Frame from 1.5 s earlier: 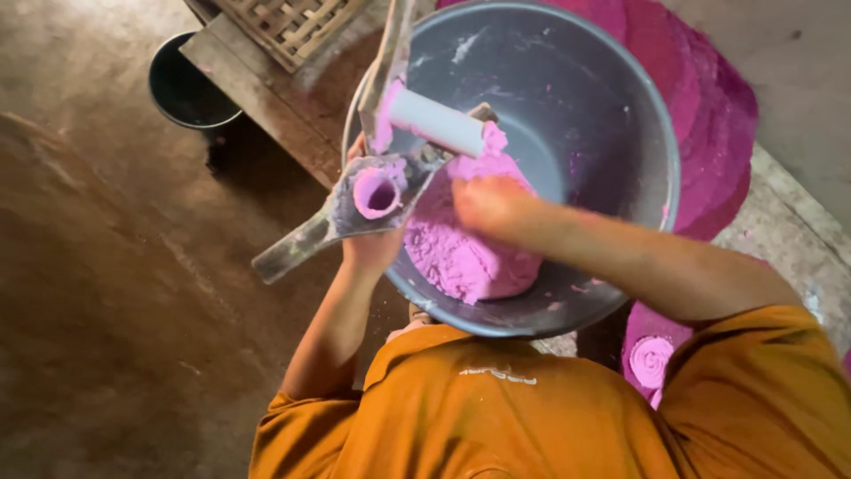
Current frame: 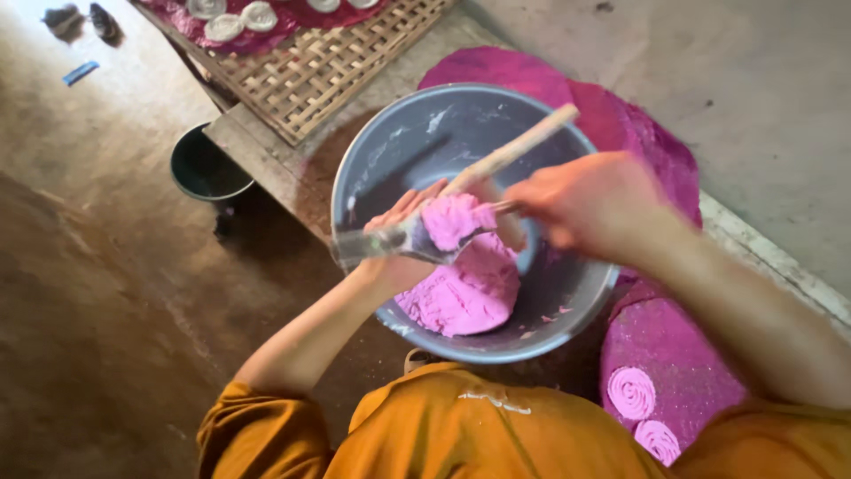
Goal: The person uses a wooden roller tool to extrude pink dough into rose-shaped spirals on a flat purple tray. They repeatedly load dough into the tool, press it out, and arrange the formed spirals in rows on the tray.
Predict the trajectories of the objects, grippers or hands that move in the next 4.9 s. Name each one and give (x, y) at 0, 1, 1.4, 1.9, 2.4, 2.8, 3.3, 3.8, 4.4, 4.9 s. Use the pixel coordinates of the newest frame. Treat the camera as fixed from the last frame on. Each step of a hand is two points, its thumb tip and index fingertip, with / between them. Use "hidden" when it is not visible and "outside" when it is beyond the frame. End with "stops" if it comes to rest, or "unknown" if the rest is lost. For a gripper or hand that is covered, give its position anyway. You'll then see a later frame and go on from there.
wooden dough press with copper nozzle: (441, 224) (435, 222) (408, 216) (376, 211) (367, 185) (383, 175) (374, 140) (638, 305) outside outside
flat wooden dough spatula: (495, 209) (542, 244) (480, 227) (476, 214) (480, 225) (444, 255) (455, 244) (392, 271) stops
left hand: (453, 243)/(445, 194) (446, 248)/(449, 205) (418, 232)/(411, 189) (397, 205)/(389, 171) (398, 193)/(391, 169) (414, 183)/(394, 154) (398, 153)/(362, 122) (556, 344)/(578, 306) outside (645, 301)/(638, 275)
right hand: (538, 229)/(520, 215) (472, 251)/(472, 238) (556, 255)/(537, 241) (575, 257)/(543, 226) (519, 242)/(505, 213) (477, 271)/(465, 241) (487, 275)/(471, 249) (779, 307)/(719, 210) outside outside

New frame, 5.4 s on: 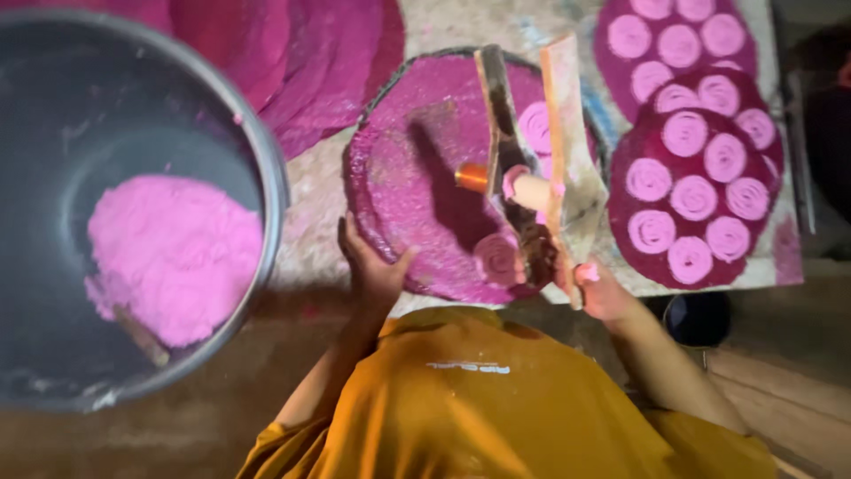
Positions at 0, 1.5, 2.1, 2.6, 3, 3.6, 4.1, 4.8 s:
wooden dough press with copper nozzle: (535, 186) (495, 215) (536, 181) (549, 143) (544, 165) (502, 204) (478, 190) (490, 201)
round tray with purple mat: (465, 176) (459, 155) stops
left hand: (412, 247)/(357, 211) (367, 127)/(397, 128) (449, 225)/(456, 206) (350, 233)/(359, 215) (156, 219)/(118, 167) (383, 144)/(405, 125) (354, 116)/(382, 114) (349, 111)/(385, 112)
right hand: (600, 271)/(528, 241) (573, 244)/(551, 276) (594, 232)/(560, 231) (603, 208)/(536, 186) (608, 216)/(545, 214) (571, 224)/(547, 259) (546, 221)/(537, 254) (567, 230)/(552, 266)

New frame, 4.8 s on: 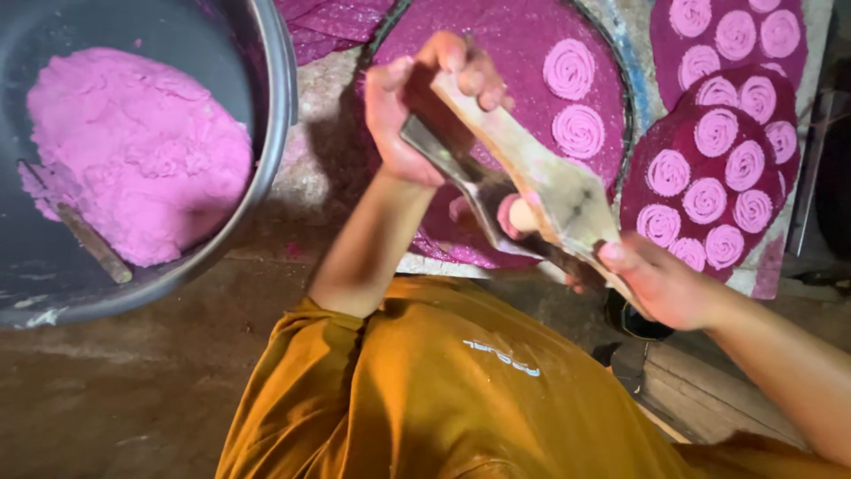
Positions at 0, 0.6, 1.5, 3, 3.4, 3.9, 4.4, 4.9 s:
wooden dough press with copper nozzle: (539, 200) (544, 200) (596, 201) (706, 241) (698, 238) (695, 241) (689, 232) (675, 227)
left hand: (401, 59)/(448, 70) (408, 56)/(454, 76) (490, 58)/(548, 70) (462, 169)/(465, 157) (464, 173)/(470, 157) (453, 172)/(460, 156) (446, 184)/(443, 176) (467, 172)/(469, 155)
right hand: (609, 244)/(576, 275) (613, 240)/(580, 275) (663, 255)/(619, 274) (726, 318)/(635, 252) (714, 313)/(632, 245) (709, 317)/(626, 246) (700, 306)/(623, 237) (685, 298)/(602, 240)

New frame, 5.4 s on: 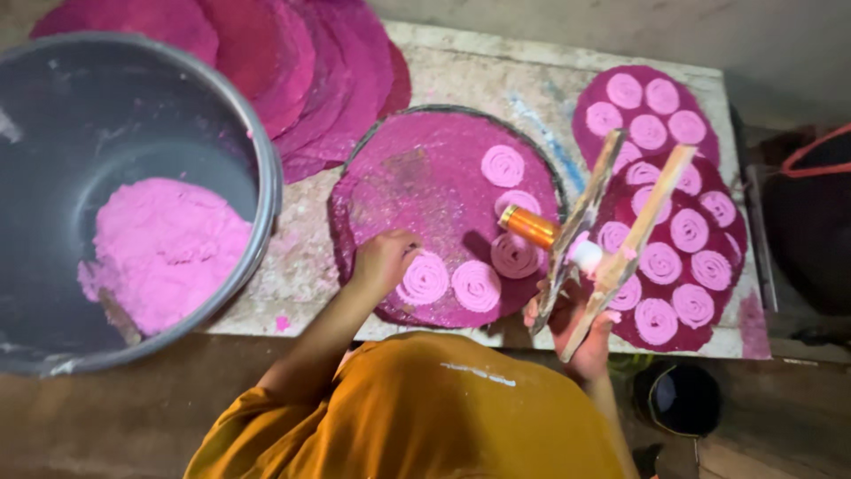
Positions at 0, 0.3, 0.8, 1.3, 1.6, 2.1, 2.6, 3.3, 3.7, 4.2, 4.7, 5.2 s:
wooden dough press with copper nozzle: (594, 255) (595, 249) (582, 245) (517, 225) (493, 209) (507, 201) (519, 195) (506, 176) (535, 184) (551, 197) (585, 218) (639, 246)
left hand: (418, 251)/(416, 244) (407, 253)/(416, 245) (403, 260)/(423, 239) (419, 139)/(458, 144) (398, 139)/(425, 149) (401, 130)/(432, 140) (415, 113)/(445, 126) (410, 83)/(442, 100) (441, 102)/(469, 113) (494, 219)/(504, 214) (474, 198)/(484, 195) (469, 193)/(475, 193)
right hand: (614, 318)/(545, 282) (616, 313)/(550, 273) (613, 303)/(548, 277) (562, 245)/(547, 285) (534, 232)/(539, 264) (548, 226)/(548, 255) (562, 219)/(561, 255) (550, 203)/(548, 236) (581, 214)/(580, 249) (595, 235)/(588, 264) (612, 260)/(575, 271) (644, 293)/(597, 282)

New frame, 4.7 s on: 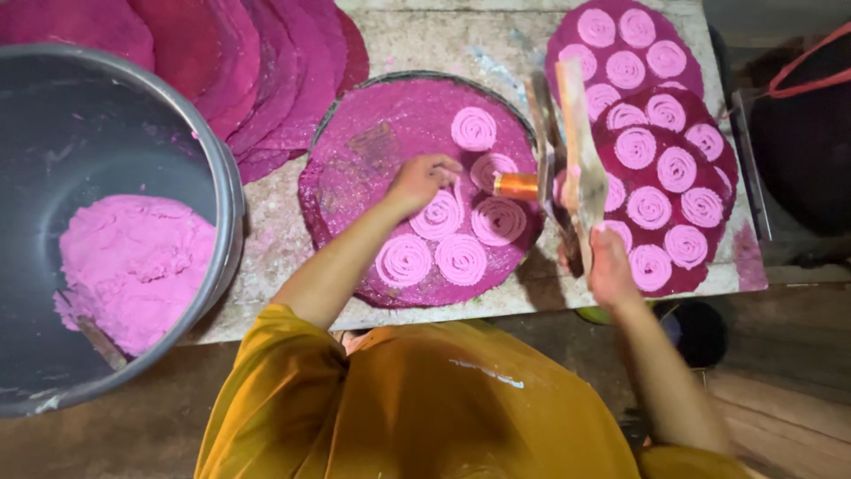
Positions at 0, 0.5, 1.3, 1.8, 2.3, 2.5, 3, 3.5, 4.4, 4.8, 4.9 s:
wooden dough press with copper nozzle: (569, 184) (630, 207) (536, 167) (393, 167) (396, 167) (394, 152) (403, 138) (376, 140) (403, 155) (385, 137) (378, 142)
left hand: (451, 175)/(461, 171) (445, 171)/(451, 170) (436, 127)/(439, 91) (293, 121)/(311, 134) (288, 122)/(306, 136) (282, 102)/(303, 116) (259, 79)/(286, 94) (240, 90)/(267, 104) (296, 97)/(313, 113) (280, 73)/(298, 92) (275, 84)/(292, 103)
right hand: (601, 226)/(564, 242) (639, 258)/(589, 250) (573, 204)/(546, 233) (438, 176)/(444, 175) (443, 172)/(457, 181) (443, 165)/(453, 167) (465, 146)/(465, 159) (436, 148)/(454, 165) (451, 163)/(461, 174) (433, 148)/(438, 154) (427, 156)/(432, 162)

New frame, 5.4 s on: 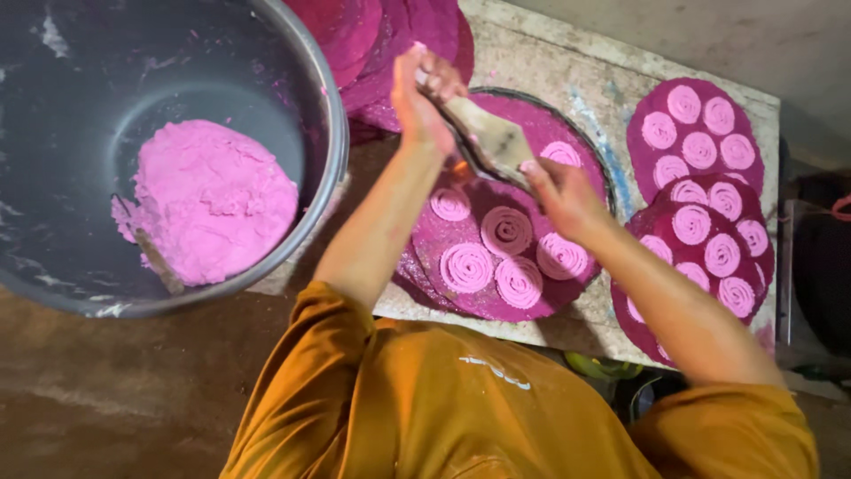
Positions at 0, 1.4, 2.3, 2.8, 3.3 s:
wooden dough press with copper nozzle: (489, 140) (492, 92) (655, 268) (667, 255) (419, 70)
round tray with purple mat: (501, 204) (501, 204) (501, 204) (523, 208) (510, 222)
left hand: (414, 49)/(421, 75) (442, 145)/(433, 117) (473, 249)/(468, 236) (438, 248)/(450, 220) (212, 307)/(152, 285)
right hand: (528, 167)/(525, 180) (532, 133)/(530, 160) (665, 316)/(626, 306) (679, 310)/(640, 299) (443, 132)/(465, 119)

